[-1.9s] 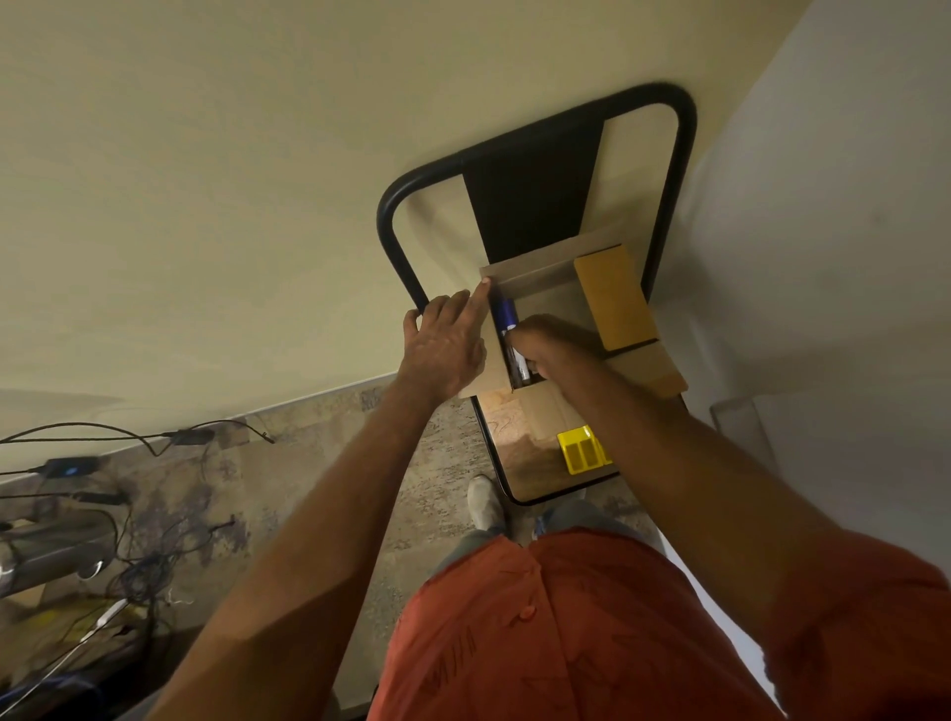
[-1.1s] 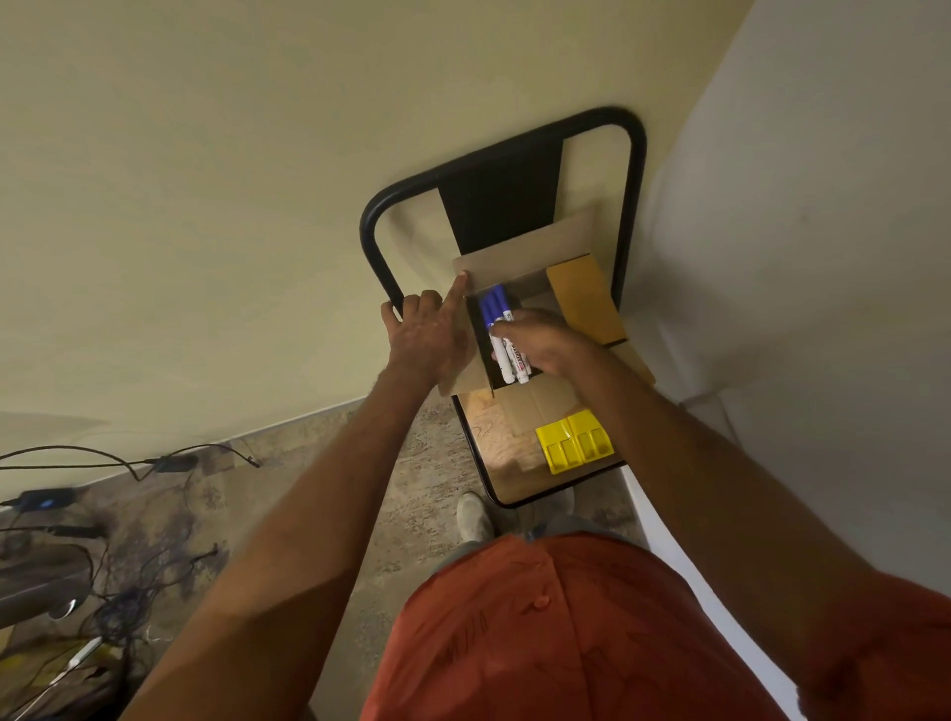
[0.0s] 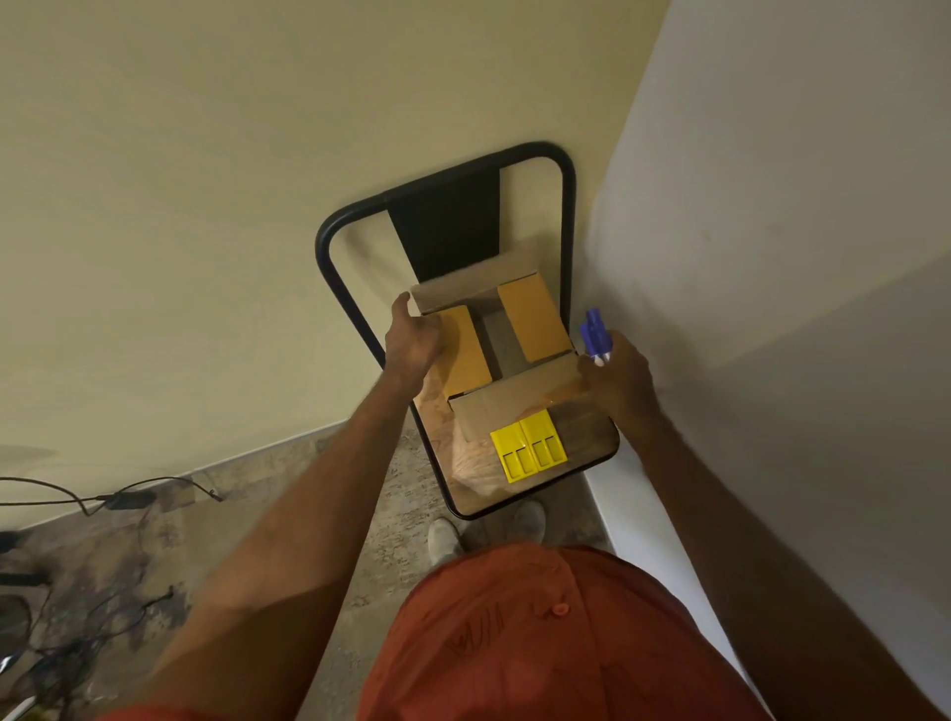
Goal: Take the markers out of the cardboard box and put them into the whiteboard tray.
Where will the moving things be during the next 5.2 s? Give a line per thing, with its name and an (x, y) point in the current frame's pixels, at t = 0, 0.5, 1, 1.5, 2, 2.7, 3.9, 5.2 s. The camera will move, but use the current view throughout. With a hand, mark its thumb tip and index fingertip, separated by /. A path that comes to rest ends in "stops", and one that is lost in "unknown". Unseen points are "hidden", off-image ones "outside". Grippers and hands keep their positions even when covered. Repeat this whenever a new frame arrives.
bunch of blue-capped white markers: (597, 345) (607, 355) (571, 351) (571, 369) (573, 501) outside outside outside
left hand: (436, 318)/(406, 292) (434, 340)/(437, 325) (446, 355)/(440, 342) (468, 375)/(450, 348) (592, 473)/(590, 485) outside outside outside
right hand: (579, 362)/(594, 348) (587, 333)/(587, 345) (551, 349)/(561, 344) (551, 361)/(558, 362) (542, 523)/(552, 526) outside outside outside

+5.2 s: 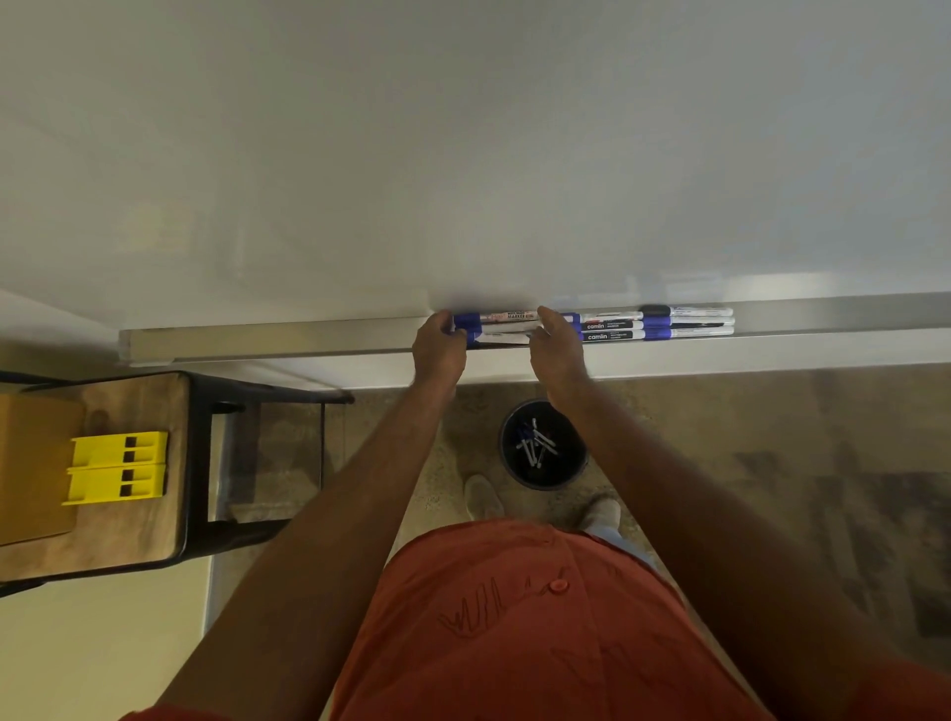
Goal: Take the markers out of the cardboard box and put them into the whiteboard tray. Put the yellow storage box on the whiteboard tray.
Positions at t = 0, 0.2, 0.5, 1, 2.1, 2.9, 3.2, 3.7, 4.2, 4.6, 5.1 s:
bunch of blue-capped white markers: (499, 326) (498, 328) (501, 328) (507, 328) (510, 326) (528, 323) stops
yellow plastic storage box: (114, 483) (114, 483) (114, 483) (114, 483) (114, 483) (114, 483) (114, 483) (121, 480) (127, 483) (175, 454) (319, 354)
left hand: (456, 336)/(460, 323) (457, 336)/(464, 325) (463, 335)/(469, 322) (480, 330)/(480, 318) (512, 358)/(488, 339) (297, 478)/(267, 462) (154, 524)/(134, 514) (92, 505)/(89, 503) (93, 502)/(89, 505) (149, 459)/(116, 473) (289, 366)/(259, 356)

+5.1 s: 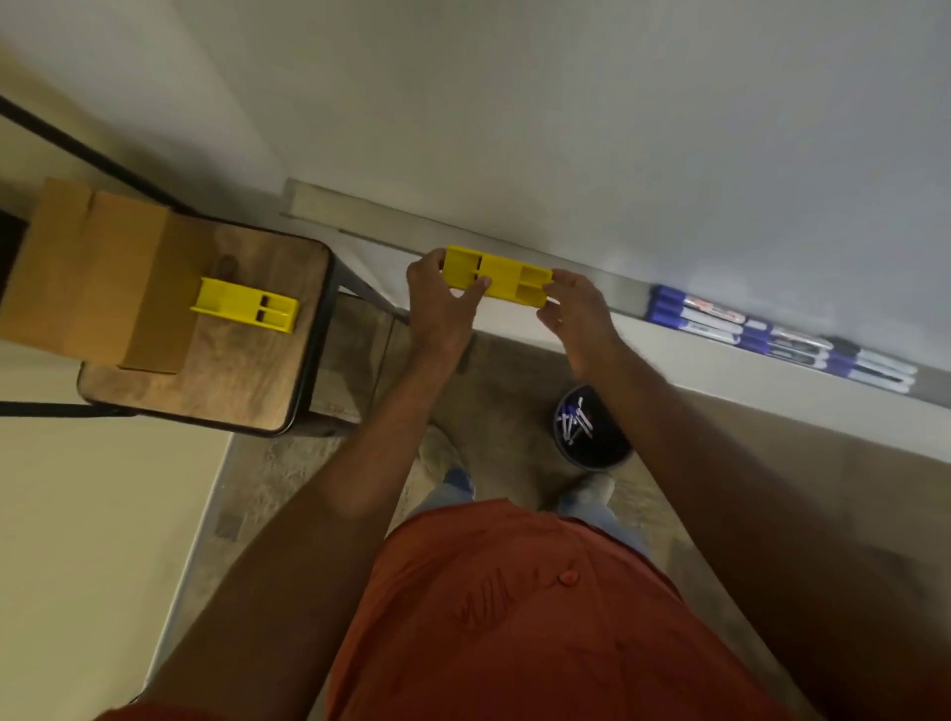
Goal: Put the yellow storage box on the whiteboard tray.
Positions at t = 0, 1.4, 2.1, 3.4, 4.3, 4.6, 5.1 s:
yellow plastic storage box: (498, 277) (610, 286) stops
yellow plastic storage box: (247, 305) (247, 305) (247, 305) (294, 301) (733, 362) (858, 377) (941, 396)
left hand: (484, 280)/(448, 258) (580, 294)/(562, 276) (501, 286)/(494, 262) (282, 311)/(268, 312) (736, 366)/(691, 340) (857, 382)/(816, 344) (932, 408)/(901, 369)
right hand: (546, 295)/(545, 279) (653, 317)/(645, 297) (569, 309)/(576, 273) (319, 295)/(310, 292) (806, 362)/(799, 350) (911, 389)/(910, 380) outside

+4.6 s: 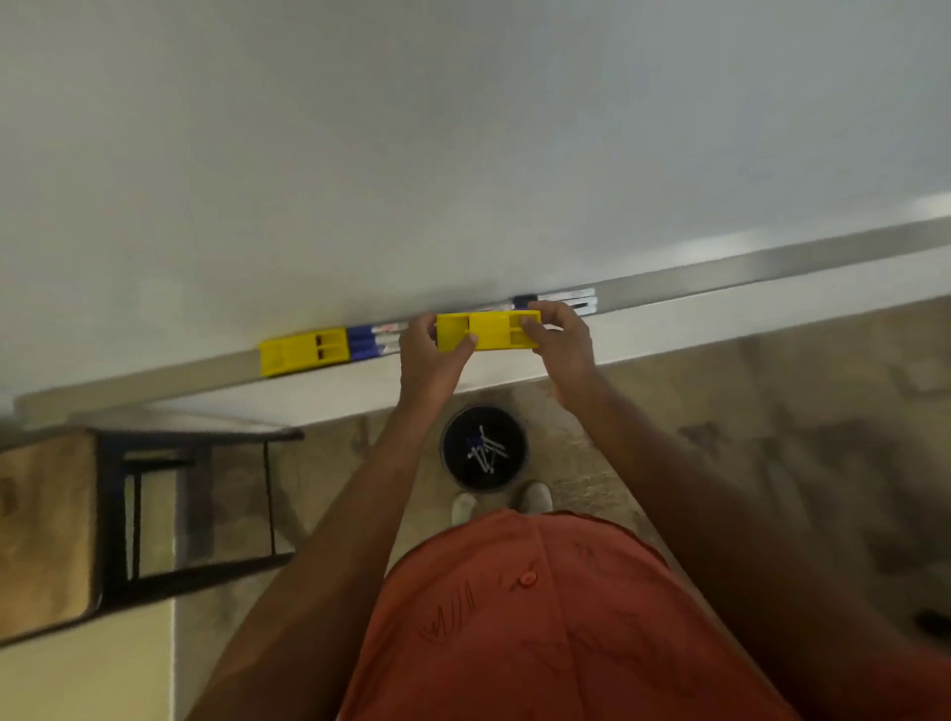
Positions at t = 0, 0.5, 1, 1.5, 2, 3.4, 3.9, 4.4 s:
yellow plastic storage box: (489, 330) (582, 307) (665, 277) (675, 276) (660, 276) (650, 281) stops
left hand: (474, 338)/(441, 322) (567, 323)/(539, 303) (638, 299)/(623, 293) (652, 289)/(638, 288) (653, 303)/(631, 283) (626, 317)/(606, 295) (623, 321)/(607, 297) (583, 340)/(552, 305)
right hand: (525, 320)/(527, 312) (623, 299)/(634, 295) (695, 267)/(700, 267) (701, 275)/(693, 269) (692, 289)/(678, 280) (673, 294)/(676, 272) (673, 297)/(682, 268) (631, 319)/(648, 281)

